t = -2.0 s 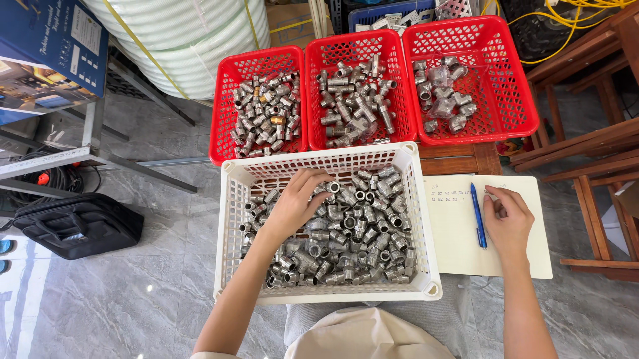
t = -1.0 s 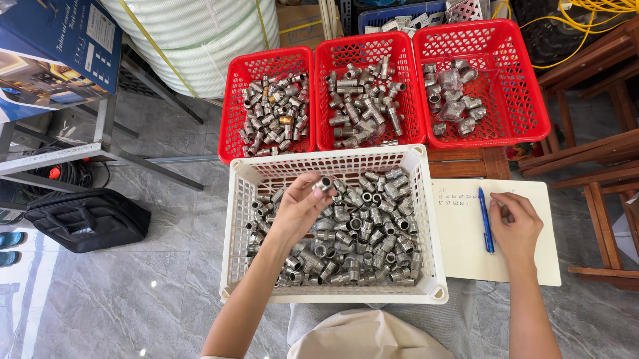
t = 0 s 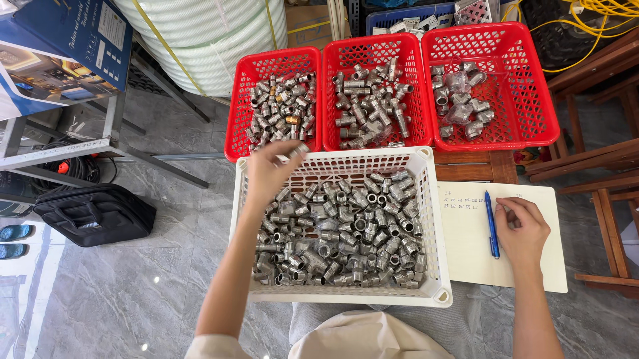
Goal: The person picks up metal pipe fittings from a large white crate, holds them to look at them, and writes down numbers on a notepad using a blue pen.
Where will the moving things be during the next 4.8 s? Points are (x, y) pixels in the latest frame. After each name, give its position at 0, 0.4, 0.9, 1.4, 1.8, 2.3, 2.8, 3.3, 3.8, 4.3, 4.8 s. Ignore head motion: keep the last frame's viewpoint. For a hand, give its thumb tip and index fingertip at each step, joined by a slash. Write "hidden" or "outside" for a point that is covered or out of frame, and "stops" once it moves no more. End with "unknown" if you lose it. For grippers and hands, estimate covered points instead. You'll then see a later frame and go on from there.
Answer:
blue pen: (492, 224) (492, 224) (490, 225) (526, 215) (521, 218) (515, 219) (508, 220) (494, 217) (475, 215) stops
steel tee pipe fitting: hidden hidden hidden hidden hidden hidden hidden hidden hidden (326, 193) (337, 179)
left hand: (306, 153)/(302, 143) (290, 129)/(284, 127) (312, 194)/(306, 183) (324, 223)/(310, 194) (324, 222)/(310, 194) (324, 222)/(310, 193) (319, 222)/(309, 193) (249, 210)/(266, 195) (334, 195)/(324, 180) (333, 199)/(324, 189) (334, 187)/(330, 175)
right hand: (498, 205)/(495, 199) (498, 206)/(495, 200) (478, 210)/(486, 196) (499, 197)/(490, 208) (486, 201)/(493, 209) (484, 204)/(491, 211) (491, 200)/(497, 192) (502, 213)/(485, 191) (499, 205)/(487, 190) stops

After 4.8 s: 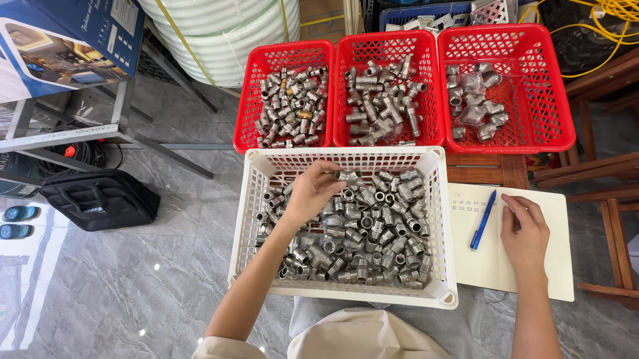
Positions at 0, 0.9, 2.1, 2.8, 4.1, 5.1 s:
blue pen: (483, 219) (483, 219) (483, 219) (483, 219) (559, 229) (535, 223)
steel tee pipe fitting: (346, 177) (332, 174) (335, 137) (412, 135) stops
left hand: (343, 185)/(339, 172) (322, 174)/(329, 153) (348, 133)/(346, 134) (357, 135)/(364, 130) (319, 213)/(303, 182) (309, 209)/(307, 183)
right hand: (505, 208)/(501, 195) (503, 207)/(499, 196) (501, 207)/(498, 198) (495, 207)/(499, 198) (522, 210)/(527, 211) (519, 203)/(526, 198)

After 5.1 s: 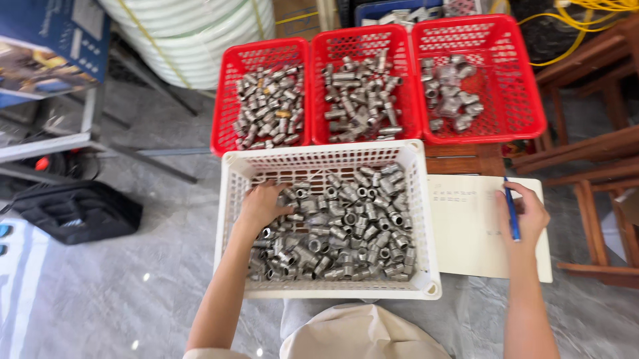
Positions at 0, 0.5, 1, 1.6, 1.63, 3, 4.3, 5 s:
blue pen: (511, 209) (470, 207) stops
plastic-wrapped pipe fitting: hidden hidden hidden hidden hidden (290, 189) (378, 159) (459, 95)
left hand: (292, 209)/(289, 183) (244, 204)/(260, 192) (285, 213)/(275, 193) (281, 213)/(275, 206) (281, 213)/(276, 203) (291, 204)/(293, 174) (381, 148)/(375, 143) (401, 122)/(407, 127)
right hand: (496, 191)/(502, 185) (491, 194)/(482, 185) (484, 194)/(488, 182) (483, 194)/(488, 185) stops

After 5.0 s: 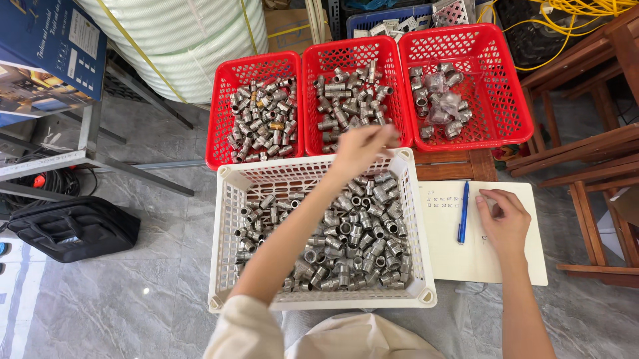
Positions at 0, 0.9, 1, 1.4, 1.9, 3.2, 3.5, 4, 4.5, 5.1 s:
blue pen: (463, 212) (542, 206) (546, 206) (543, 232) (533, 252) (479, 231) (468, 229) stops
left hand: (389, 132)/(396, 136) (305, 224)/(292, 186) (305, 223)/(291, 186) (304, 223)/(291, 186) (304, 223)/(293, 186) (306, 222)/(294, 188) (305, 223)/(293, 189) (303, 209)/(303, 188) (289, 206)/(303, 191) (304, 195)/(309, 181)
right hand: (477, 197)/(478, 192) (519, 198)/(515, 199) (523, 200)/(509, 196) (503, 219)/(505, 224) (495, 238)/(498, 246) (482, 214)/(467, 205) (484, 211)/(472, 200) (479, 206)/(473, 194) stops

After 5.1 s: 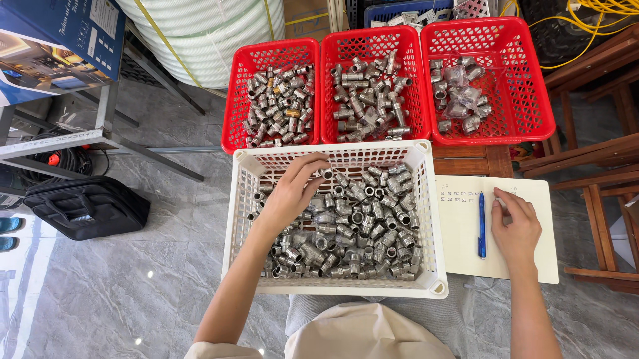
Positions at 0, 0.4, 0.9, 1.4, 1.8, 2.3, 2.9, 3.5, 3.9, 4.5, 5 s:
blue pen: (481, 225) (481, 225) (481, 225) (481, 225) (481, 225) (481, 225) (474, 219) (525, 206) (509, 214) (511, 215) (472, 208)
short steel pipe fitting: (326, 175) (320, 167) (301, 176) (306, 170) (259, 118) hidden hidden hidden hidden hidden hidden
left hand: (323, 179)/(329, 165) (320, 176)/(315, 150) (290, 164)/(309, 171) (299, 167)/(310, 164) (268, 122)/(260, 113) (245, 120)/(245, 120) (309, 215)/(287, 182) (312, 217)/(289, 184) (312, 217)/(289, 183) (313, 216)/(289, 184) (302, 204)/(292, 190)
right hand: (495, 201)/(491, 190) (494, 201)/(491, 190) (494, 201)/(491, 190) (493, 200)/(490, 190) (494, 201)/(490, 191) (492, 200)/(491, 191) (493, 200)/(485, 193) (486, 193)/(485, 187) (480, 199)/(483, 205) (481, 200)/(484, 204) (492, 197)/(477, 187)

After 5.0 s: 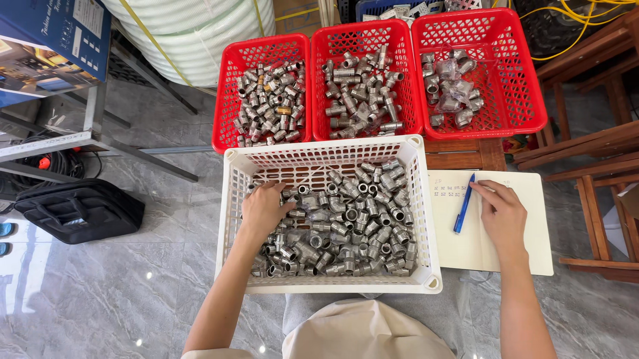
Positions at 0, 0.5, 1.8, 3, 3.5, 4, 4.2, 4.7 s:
blue pen: (464, 203) (464, 203) (464, 203) (464, 203) (464, 203) (464, 207) (476, 192) (510, 204)
short steel pipe fitting: (303, 189) (307, 186) (310, 188) (289, 150) (269, 141) hidden hidden hidden
left hand: (294, 204)/(283, 190) (304, 189)/(304, 181) (327, 183)/(318, 173) (291, 158)/(291, 143) (270, 126)/(270, 125) (308, 200)/(291, 174) (312, 213)/(299, 186) (314, 211)/(301, 185)
right hand: (484, 192)/(469, 183) (488, 189)/(484, 179) (483, 192)/(478, 185) (483, 191)/(477, 185) (483, 191)/(478, 186) (461, 191)/(461, 178) (482, 189)/(475, 171) (480, 194)/(481, 186)

